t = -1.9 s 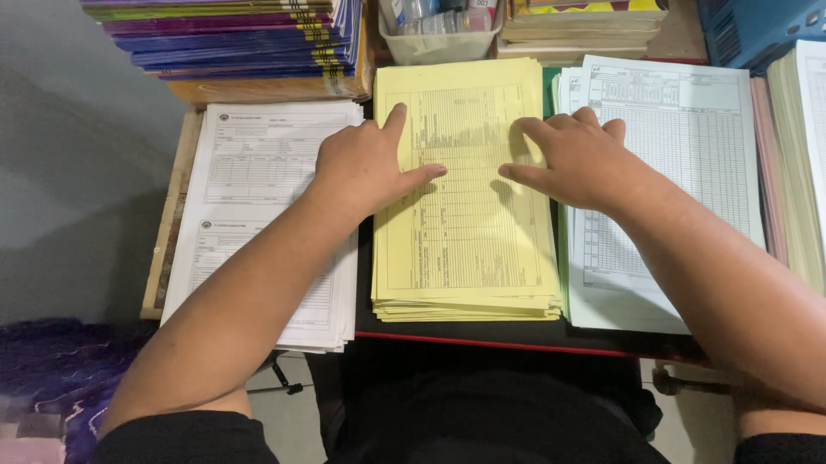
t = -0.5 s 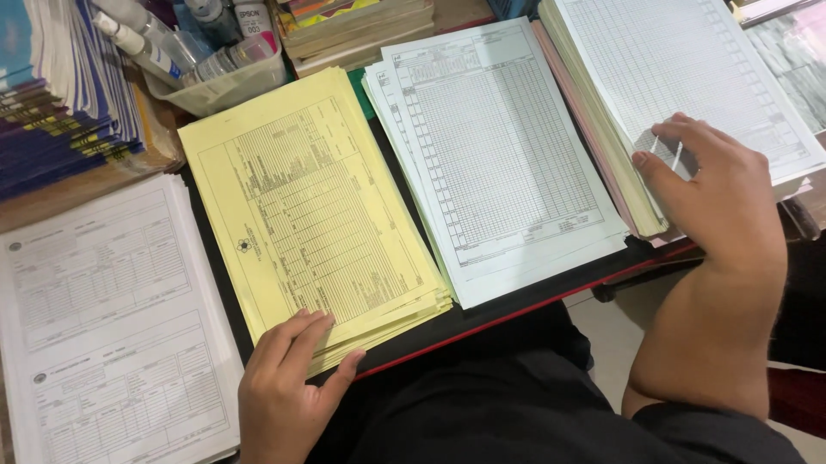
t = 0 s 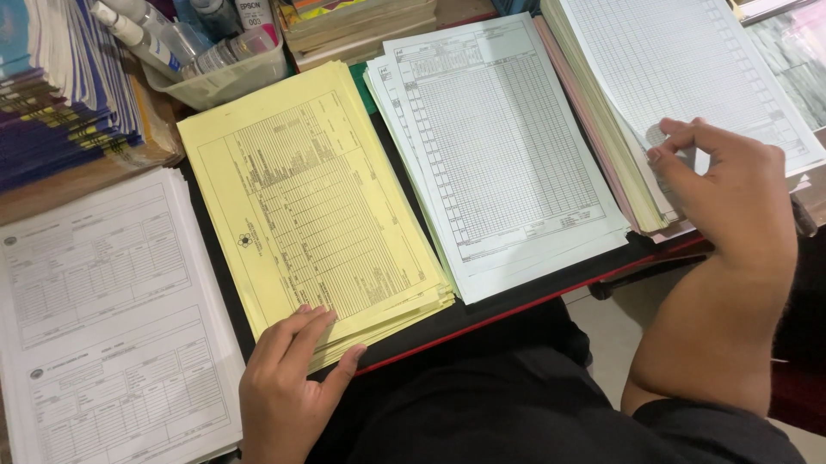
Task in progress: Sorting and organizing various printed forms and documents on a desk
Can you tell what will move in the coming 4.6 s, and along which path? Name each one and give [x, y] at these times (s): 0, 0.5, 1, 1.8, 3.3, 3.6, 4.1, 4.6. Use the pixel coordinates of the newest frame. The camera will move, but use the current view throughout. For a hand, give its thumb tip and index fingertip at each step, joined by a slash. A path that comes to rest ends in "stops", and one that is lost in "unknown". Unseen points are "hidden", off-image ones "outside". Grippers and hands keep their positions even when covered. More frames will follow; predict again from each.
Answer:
light blue grid form: [690, 80] [623, 95] [395, 241] [316, 295] [505, 149] [498, 160] [485, 167] [501, 159]
left hand: [359, 345]/[333, 314] [357, 345]/[331, 318] [322, 374]/[285, 326] [408, 367]/[418, 367] [492, 320]/[482, 277] [493, 314]/[481, 273] [482, 303]/[477, 269] [478, 300]/[473, 267]
right hand: [661, 156]/[665, 171] [612, 174]/[620, 169] [541, 301]/[539, 314] [480, 374]/[457, 320] [626, 167]/[623, 116] [604, 172]/[599, 123] [512, 49]/[503, 29] [471, 20]/[471, 25]

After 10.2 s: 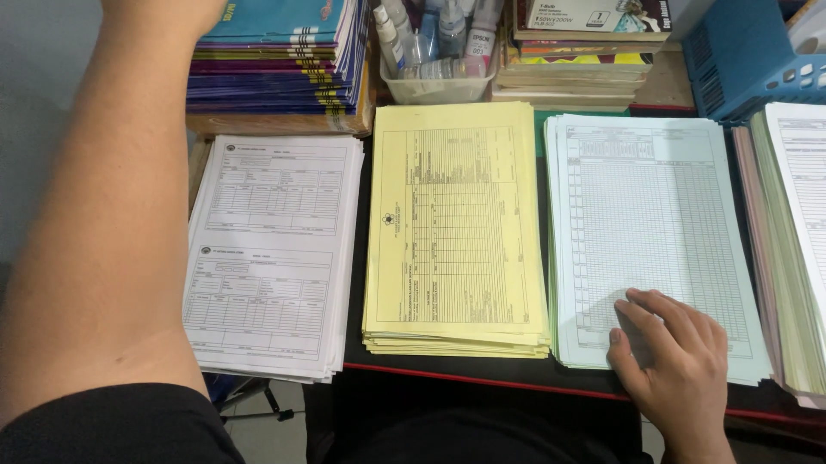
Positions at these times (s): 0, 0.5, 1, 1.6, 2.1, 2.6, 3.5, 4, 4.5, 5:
white checklist form: [803, 206] [803, 206] [803, 206] [803, 206] [803, 206] [803, 206] [803, 206] [803, 206] [803, 206] outside
right hand: [620, 329]/[620, 309] [620, 329]/[621, 308] [620, 329]/[620, 315] outside [811, 302]/outside [808, 306]/outside [801, 309]/outside [789, 306]/outside [781, 339]/[817, 303] outside

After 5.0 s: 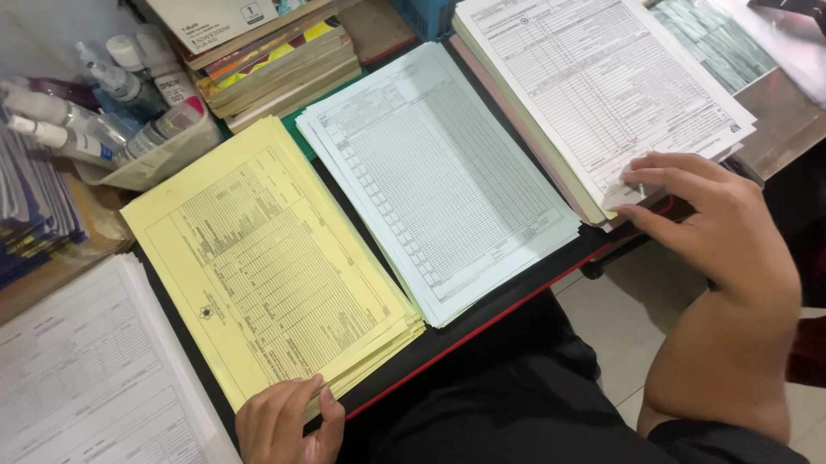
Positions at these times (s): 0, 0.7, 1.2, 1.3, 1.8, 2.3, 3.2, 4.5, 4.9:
white checklist form: [596, 80] [600, 82] [600, 81] [599, 83] [603, 62] [536, 124] [346, 311] outside outside
left hand: [321, 383]/[320, 380] [327, 391]/[323, 384] [327, 391]/[321, 385] [325, 389]/[322, 386] [315, 395]/[316, 391] [310, 417]/[313, 413] [234, 452]/[219, 445] outside outside
right hand: [621, 211]/[624, 182] [614, 217]/[613, 201] [611, 216]/[614, 199] [612, 214]/[616, 196] [685, 137]/[700, 142] [540, 223]/[559, 240] [531, 301]/[548, 303] [471, 266]/[487, 258] [468, 267]/[483, 260]

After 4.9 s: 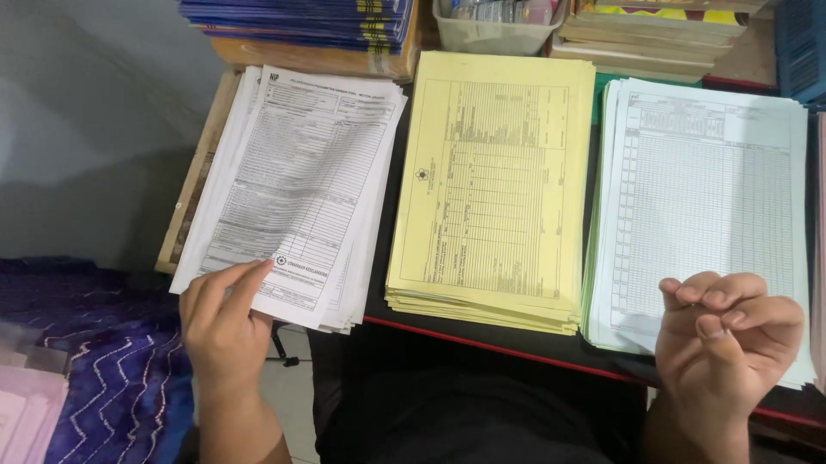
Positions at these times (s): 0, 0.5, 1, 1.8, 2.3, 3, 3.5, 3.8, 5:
white checklist form: [299, 196] [293, 193] [302, 191] [346, 178] stops
left hand: [264, 265]/[269, 263] [264, 262]/[274, 263] [263, 317]/[295, 262] [254, 278]/[254, 264] [398, 305]/[398, 310] [462, 313]/[462, 311] [450, 313]/[449, 316] [458, 312]/[456, 319] [472, 316]/[467, 321]
right hand: [705, 319]/[730, 326] [695, 316]/[722, 323] [679, 337]/[694, 337] outside outside outside outside outside outside

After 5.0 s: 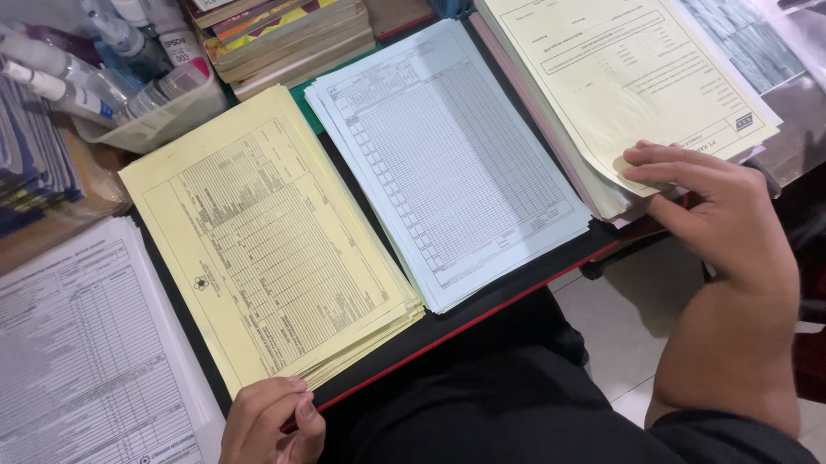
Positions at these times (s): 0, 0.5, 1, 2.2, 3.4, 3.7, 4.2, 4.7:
yellow letterhead form: [626, 64] [607, 82] [427, 180] [411, 191] [386, 217] [378, 221] [379, 231] [401, 249]
second light blue grid form: hidden hidden [384, 230] [378, 247] [447, 169] [430, 145] [409, 156] [409, 156]
left hand: [303, 394]/[310, 396] [406, 410]/[402, 397] [446, 306]/[422, 262] [416, 319]/[419, 297] [439, 336]/[393, 277] [431, 334]/[406, 324] [422, 332]/[394, 295] [317, 342]/[322, 326]
right hand: [652, 189]/[627, 180] [593, 189]/[576, 179] [453, 297]/[436, 281] [439, 322]/[424, 304] [437, 344]/[435, 349] [462, 343]/[473, 328] [514, 279]/[502, 297] [550, 280]/[556, 250]

